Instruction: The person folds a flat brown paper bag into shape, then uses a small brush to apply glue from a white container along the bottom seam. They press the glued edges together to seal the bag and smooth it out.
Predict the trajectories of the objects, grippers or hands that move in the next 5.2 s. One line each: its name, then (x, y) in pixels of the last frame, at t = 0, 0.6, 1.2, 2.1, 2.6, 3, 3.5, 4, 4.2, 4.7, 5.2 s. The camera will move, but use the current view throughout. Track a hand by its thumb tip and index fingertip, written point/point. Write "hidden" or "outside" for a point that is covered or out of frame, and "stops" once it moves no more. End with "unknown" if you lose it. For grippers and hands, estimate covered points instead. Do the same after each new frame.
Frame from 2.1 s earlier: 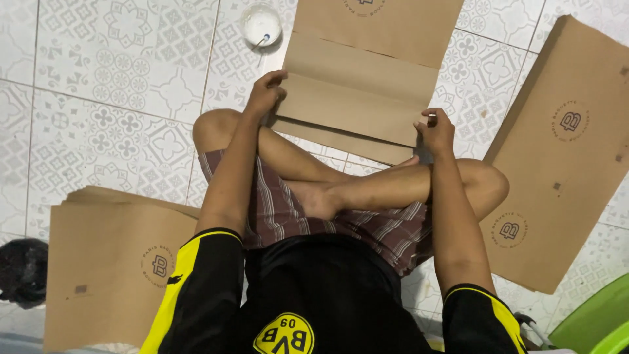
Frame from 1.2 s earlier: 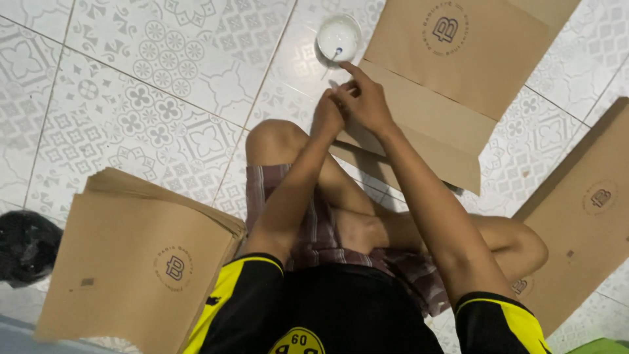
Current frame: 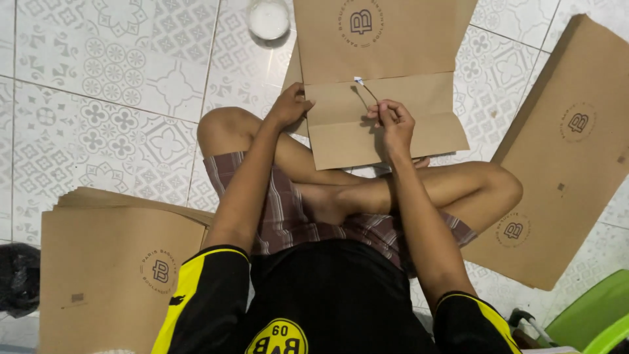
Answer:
brown paper bag with logo and folded flap: (379, 75) (391, 86) (387, 86) (390, 88) (391, 87) (390, 88) (389, 90) (384, 93) (385, 93) (387, 96) (389, 97)
small blue-tipped glue brush: (371, 94) (396, 95) (387, 101) (387, 100) (394, 100) (399, 102) (393, 103) (413, 103) (409, 103) (388, 108) (378, 109)
left hand: (315, 105)/(315, 94) (324, 103)/(318, 113) (317, 95)/(316, 103) (321, 99)/(317, 101) (321, 101)/(318, 105) (321, 103)/(321, 107) (317, 103)/(319, 106) (312, 101)/(312, 105) (312, 102)/(311, 106) (319, 109)/(318, 101) (325, 107)/(327, 101)
right hand: (383, 103)/(379, 102) (409, 106)/(404, 105) (397, 109)/(392, 109) (398, 111)/(395, 110) (403, 112)/(400, 112) (407, 112)/(404, 111) (403, 115)/(401, 113) (419, 115)/(417, 114) (417, 113)/(416, 112) (396, 120)/(395, 118) (388, 122)/(387, 119)

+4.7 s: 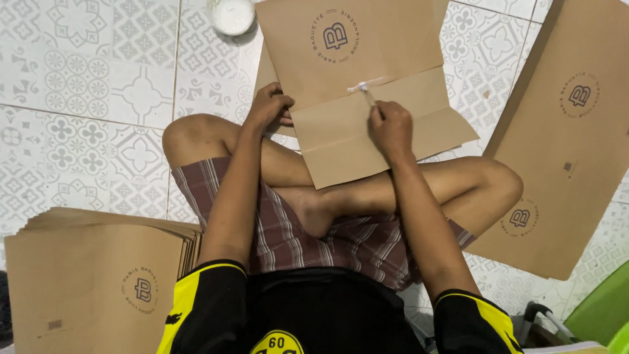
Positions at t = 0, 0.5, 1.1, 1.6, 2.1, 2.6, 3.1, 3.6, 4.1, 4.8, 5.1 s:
small blue-tipped glue brush: (371, 98) (359, 101) (352, 109) (345, 115) (323, 123) (322, 125) (317, 130) (322, 128) (332, 122) (433, 81) (432, 82)
left hand: (294, 103)/(293, 95) (299, 100)/(302, 95) (299, 103)/(298, 97) (298, 106)/(299, 101) (301, 108)/(301, 97) (299, 101)/(302, 102) (299, 103)/(303, 105) (299, 103)/(302, 104) (297, 100)/(300, 102) (286, 93)/(286, 98) (287, 87)/(286, 96)
right hand: (377, 109)/(377, 107) (368, 111)/(368, 108) (358, 120)/(359, 117) (352, 122)/(352, 119) (332, 131)/(332, 129) (334, 130)/(334, 129) (329, 136)/(327, 133) (333, 134)/(332, 132) (341, 131)/(341, 129) (441, 92)/(440, 88) (442, 91)/(440, 88)

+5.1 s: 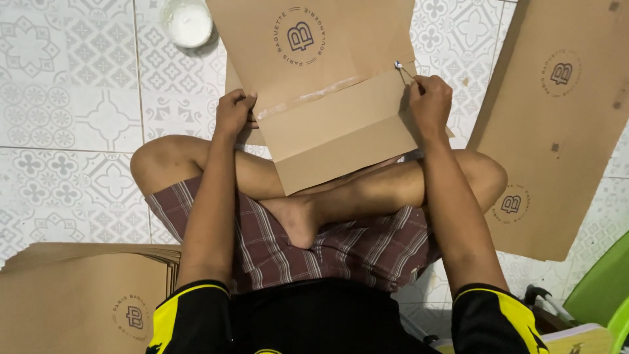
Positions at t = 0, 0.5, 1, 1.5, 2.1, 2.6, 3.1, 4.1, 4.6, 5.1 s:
small blue-tipped glue brush: (407, 74) (380, 83) (398, 76) (383, 81) (418, 67) (419, 66) (412, 67) (423, 62) (413, 68) (429, 62)
right hand: (417, 83)/(416, 79) (388, 93)/(389, 88) (406, 84)/(406, 81) (390, 91)/(389, 85) (427, 76)/(426, 71) (426, 78)/(424, 73) (422, 77)/(420, 72) (431, 75)/(430, 70) (420, 77)/(419, 73) (437, 71)/(436, 66)

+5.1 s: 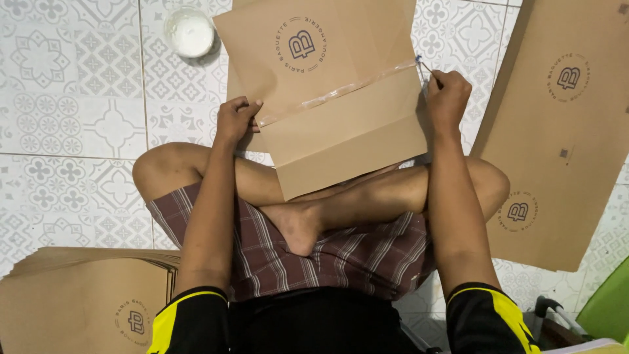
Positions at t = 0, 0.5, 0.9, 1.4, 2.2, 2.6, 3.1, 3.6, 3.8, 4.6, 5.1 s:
small blue-tipped glue brush: (427, 68) (421, 70) (427, 66) (389, 80) (362, 95) (339, 104) (303, 119) (326, 109) (319, 110) (365, 90) (351, 97)
right hand: (435, 77)/(434, 72) (428, 81)/(427, 75) (435, 78)/(434, 72) (398, 91)/(396, 87) (369, 105)/(368, 102) (347, 111)/(346, 108) (312, 126)/(310, 123) (336, 116)/(332, 112) (328, 119)/(326, 114) (373, 98)/(371, 93) (358, 105)/(355, 101)

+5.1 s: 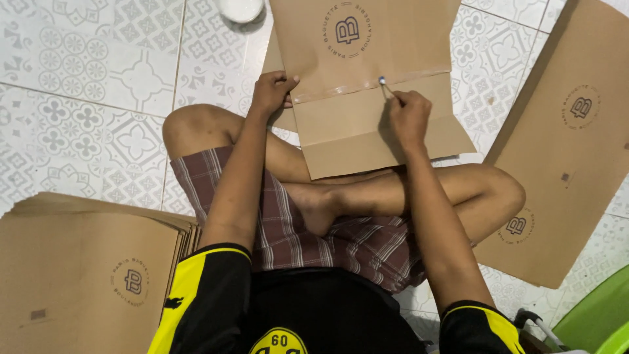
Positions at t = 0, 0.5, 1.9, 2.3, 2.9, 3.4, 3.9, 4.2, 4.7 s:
small blue-tipped glue brush: (389, 89) (321, 104) (302, 110) (314, 106) (302, 112) (305, 112) (314, 109) (305, 114) (309, 113)
right hand: (395, 98)/(393, 94) (329, 112)/(326, 109) (311, 117)/(308, 113) (325, 114)/(323, 111) (310, 122)/(305, 117) (316, 121)/(314, 116) (325, 115)/(323, 113) (316, 123)/(314, 118) (320, 119)/(318, 117)

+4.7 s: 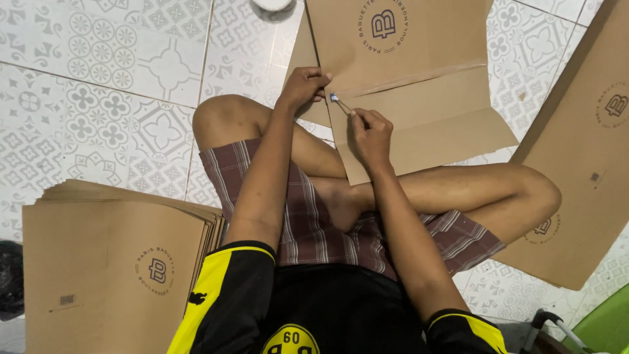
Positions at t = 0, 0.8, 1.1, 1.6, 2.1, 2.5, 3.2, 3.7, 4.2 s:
brown paper bag with logo and folded flap: (406, 79) (407, 78) (409, 78) (408, 79) (412, 77) (418, 76) (422, 77) stops
small blue-tipped glue brush: (344, 106) (344, 108) (342, 107) (401, 92) (448, 80) (490, 72) (499, 68) (509, 65) (503, 67)
right hand: (355, 113)/(352, 111) (355, 117)/(350, 114) (353, 117)/(347, 113) (411, 100)/(408, 97) (457, 88)/(457, 85) (503, 82)/(495, 80) (511, 80)/(502, 85) (521, 77)/(512, 78) (514, 77)/(504, 85)

